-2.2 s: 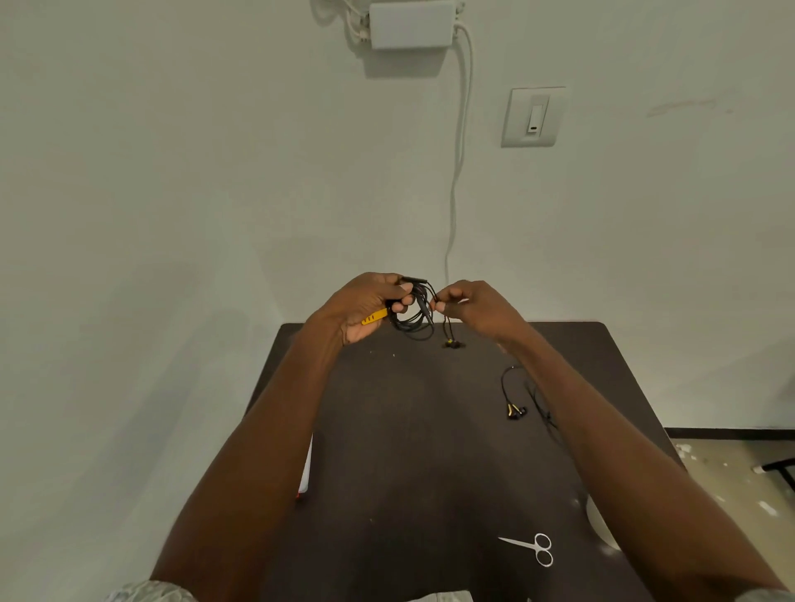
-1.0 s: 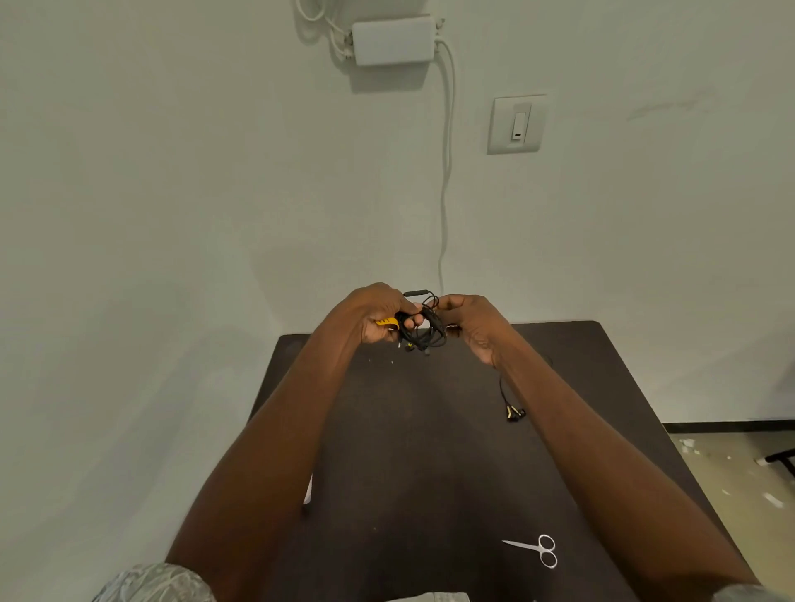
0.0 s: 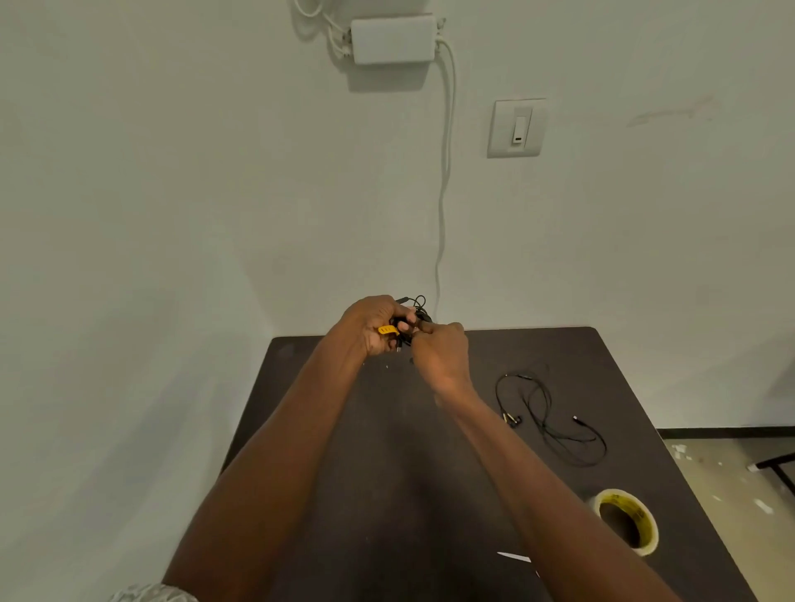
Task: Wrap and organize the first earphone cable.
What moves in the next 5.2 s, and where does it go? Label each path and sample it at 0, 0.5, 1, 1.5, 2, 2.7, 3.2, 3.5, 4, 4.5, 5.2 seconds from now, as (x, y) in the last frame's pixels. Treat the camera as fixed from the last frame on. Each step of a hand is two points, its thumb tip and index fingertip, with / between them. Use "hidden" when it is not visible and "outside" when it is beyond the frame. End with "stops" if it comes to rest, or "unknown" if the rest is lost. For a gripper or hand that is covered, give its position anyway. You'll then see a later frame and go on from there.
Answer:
black earphones with yellow strap: (409, 324) (398, 327) (404, 321) (401, 309) (407, 315) (410, 337) (406, 348) (406, 355) (406, 349) (403, 345) (403, 359)
left hand: (409, 323)/(413, 317) (398, 312)/(401, 313) (396, 303)/(404, 307) (391, 291)/(395, 295) (408, 296)/(409, 298) (409, 326)/(416, 321) (404, 339)/(414, 334) (412, 342)/(419, 342) (410, 333)/(415, 332) (408, 331)/(407, 326) (409, 345)/(408, 347)
right hand: (416, 331)/(401, 336) (422, 328)/(421, 329) (433, 293)/(438, 314) (429, 298)/(425, 308) (455, 318)/(446, 325) (443, 344)/(426, 342) (430, 354)/(448, 368) (439, 341)/(440, 354) (431, 354)/(424, 359) (414, 343)/(414, 342) (420, 358)/(422, 332)

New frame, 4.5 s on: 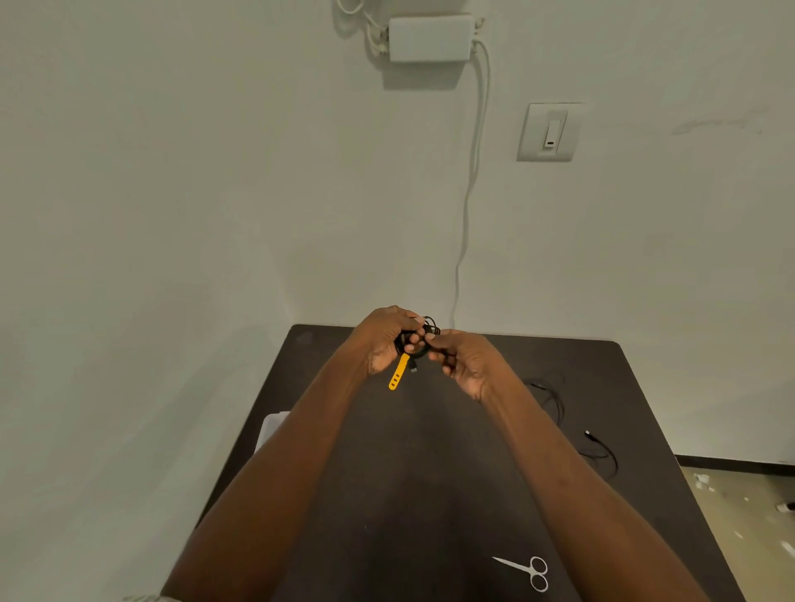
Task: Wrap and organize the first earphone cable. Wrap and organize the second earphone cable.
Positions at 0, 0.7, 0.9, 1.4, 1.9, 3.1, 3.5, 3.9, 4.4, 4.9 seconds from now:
black earphones with yellow strap: (415, 341) (414, 356) (413, 355) (413, 359) (422, 363) (433, 368) (427, 410) (417, 437) (404, 437) (403, 437)
left hand: (420, 329)/(420, 323) (420, 342)/(419, 344) (423, 341)/(422, 344) (423, 341)/(428, 345) (436, 343)/(437, 347) (434, 354)/(437, 352) (428, 397)/(433, 398) (418, 438)/(419, 424) (400, 438)/(393, 443) (399, 432)/(387, 434)
right hand: (426, 341)/(425, 339) (430, 356)/(435, 331) (430, 354)/(438, 332) (424, 347)/(440, 360) (437, 347)/(445, 354) (459, 356)/(459, 362) (451, 398)/(450, 411) (431, 440)/(435, 444) (419, 441)/(419, 448) (424, 454)/(431, 438)

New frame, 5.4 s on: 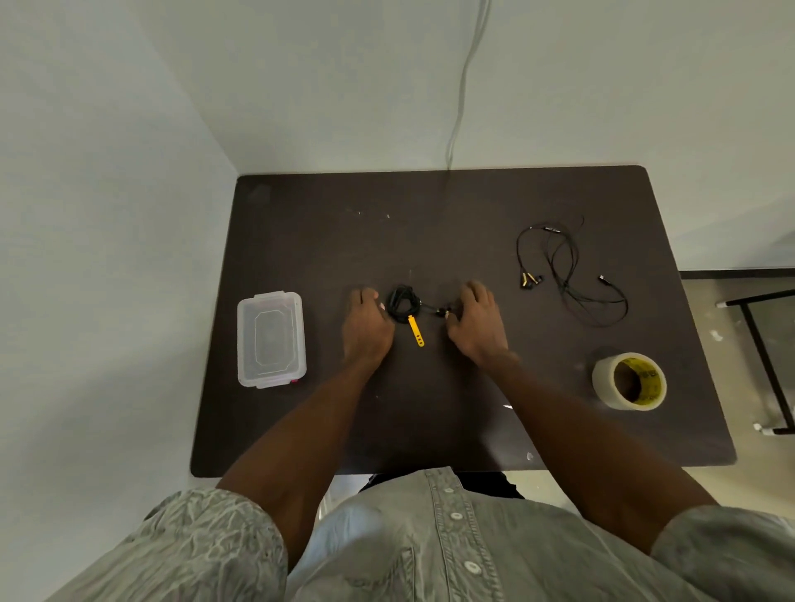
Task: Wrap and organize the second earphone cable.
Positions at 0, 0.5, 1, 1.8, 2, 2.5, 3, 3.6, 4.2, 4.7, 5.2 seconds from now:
black earphones with gold earbuds: (564, 271) (564, 271) (556, 269) (579, 253) (559, 247) (536, 232) (532, 231) (585, 199) (614, 154) (522, 173) (493, 170)
left hand: (376, 306)/(375, 299) (507, 312)/(510, 296) (569, 305)/(563, 288) (579, 238)/(578, 243) (528, 223)/(543, 223) (464, 201)/(480, 218) (499, 86)/(526, 70) (545, 120)/(581, 106) (633, 92)/(657, 138) (552, 77)/(579, 31) (494, 124)/(503, 50)
right hand: (454, 319)/(462, 296) (592, 310)/(587, 303) (627, 298)/(632, 297) (597, 217)/(589, 209) (558, 207)/(553, 208) (490, 174)/(490, 186) (496, 158)/(496, 195) (582, 138)/(567, 172) (685, 14)/(651, 59) (554, 166)/(538, 201) (548, 194)/(536, 228)

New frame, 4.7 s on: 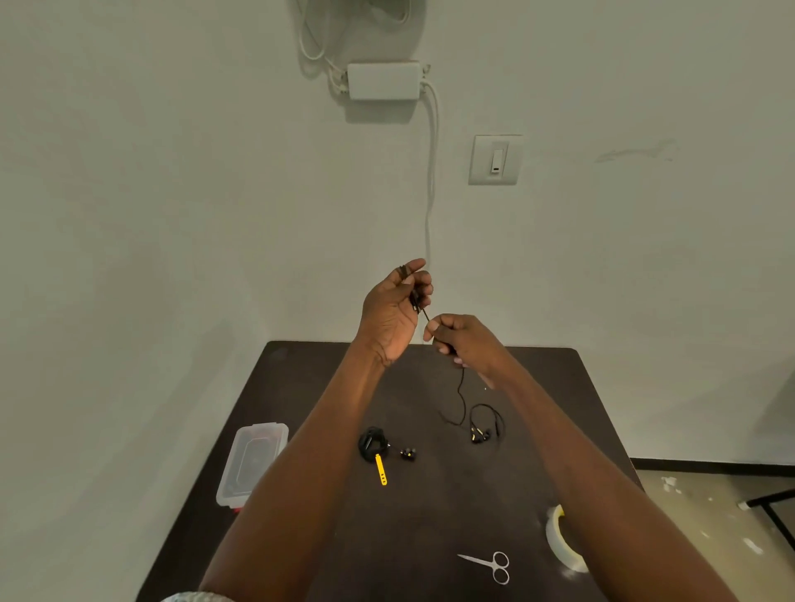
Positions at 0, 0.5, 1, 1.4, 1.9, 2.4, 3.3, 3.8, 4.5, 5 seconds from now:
black earphones with gold earbuds: (435, 333) (416, 331) (412, 313) (409, 308) (393, 324) (404, 315) (365, 322) (388, 326) (417, 322) (380, 342)
left hand: (415, 282)/(424, 265) (399, 302)/(401, 271) (405, 303)/(430, 316) (400, 286)/(415, 281) (378, 311)/(387, 290) (397, 311)/(410, 331) (322, 265)/(326, 263) (381, 304)/(388, 295) (412, 308)/(431, 319) (369, 301)/(362, 281)
right hand: (430, 322)/(425, 341) (422, 334)/(418, 352) (443, 261)/(434, 272) (423, 316)/(417, 331) (405, 328)/(400, 342) (417, 303)/(412, 311) (411, 353)/(401, 361) (411, 325)/(407, 340) (425, 307)/(418, 321) (401, 353)/(399, 374)

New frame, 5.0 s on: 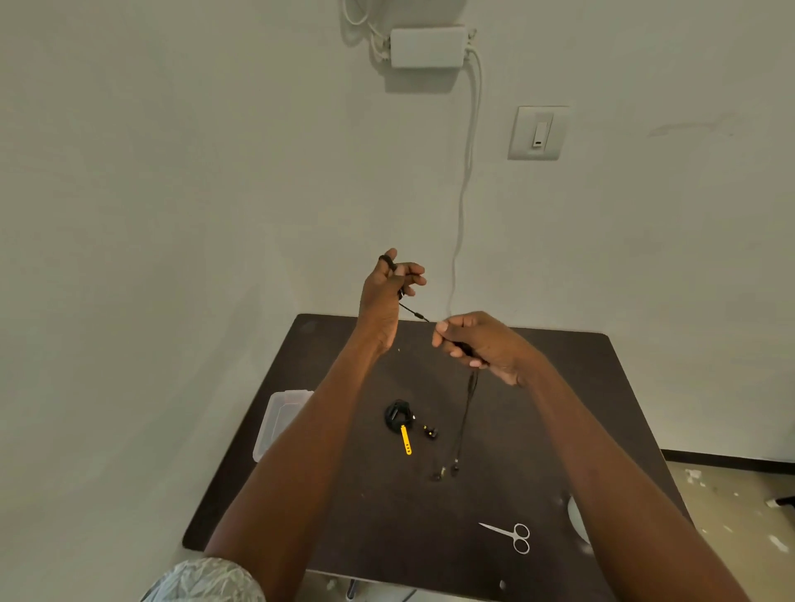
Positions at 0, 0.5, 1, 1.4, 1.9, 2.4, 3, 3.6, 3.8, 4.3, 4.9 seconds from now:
black earphones with gold earbuds: (416, 314) (439, 310) (425, 296) (403, 310) (422, 319) (420, 308) (414, 305) (422, 310) (420, 315) (422, 327) (417, 321)
left hand: (406, 274)/(400, 254) (440, 295)/(462, 306) (421, 269)/(432, 267) (410, 291)/(419, 281) (425, 295)/(446, 321) (412, 289)/(411, 306) (434, 287)/(432, 304) (423, 301)/(419, 300) (421, 300)/(419, 311) (422, 306)/(426, 320) (421, 299)/(426, 310)
right hand: (438, 325)/(434, 346) (461, 274)/(455, 289) (434, 312)/(426, 334) (429, 321)/(427, 338) (448, 272)/(439, 283) (429, 304)/(423, 316) (433, 299)/(429, 317) (435, 297)/(442, 312) (434, 301)/(442, 316) (446, 310)/(439, 316) (430, 317)/(429, 308)

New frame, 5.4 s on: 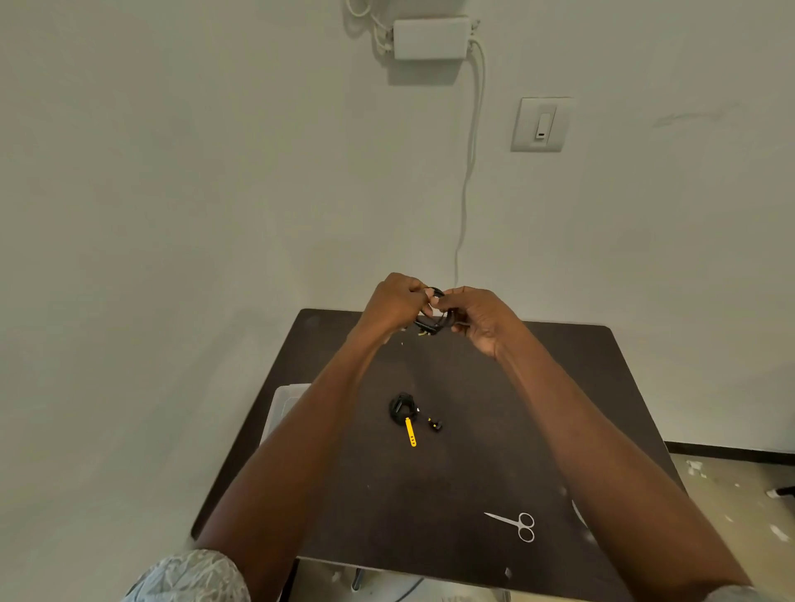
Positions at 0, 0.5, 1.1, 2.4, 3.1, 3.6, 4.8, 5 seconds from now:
black earphones with gold earbuds: (432, 314) (432, 317) (435, 317) (432, 316) (430, 319) (435, 311) (455, 346) (466, 390)
left hand: (428, 291)/(435, 303) (427, 295)/(431, 308) (426, 298)/(435, 308) (420, 299)/(422, 302) (424, 306)/(432, 313) (427, 296)/(434, 302) (442, 337)/(447, 337) (450, 384)/(451, 381)
right hand: (432, 308)/(442, 301) (430, 314)/(442, 299) (456, 320)/(454, 305) (450, 312)/(449, 313) (469, 313)/(463, 320) (450, 318)/(445, 317) (468, 348)/(470, 344) (484, 394)/(486, 389)

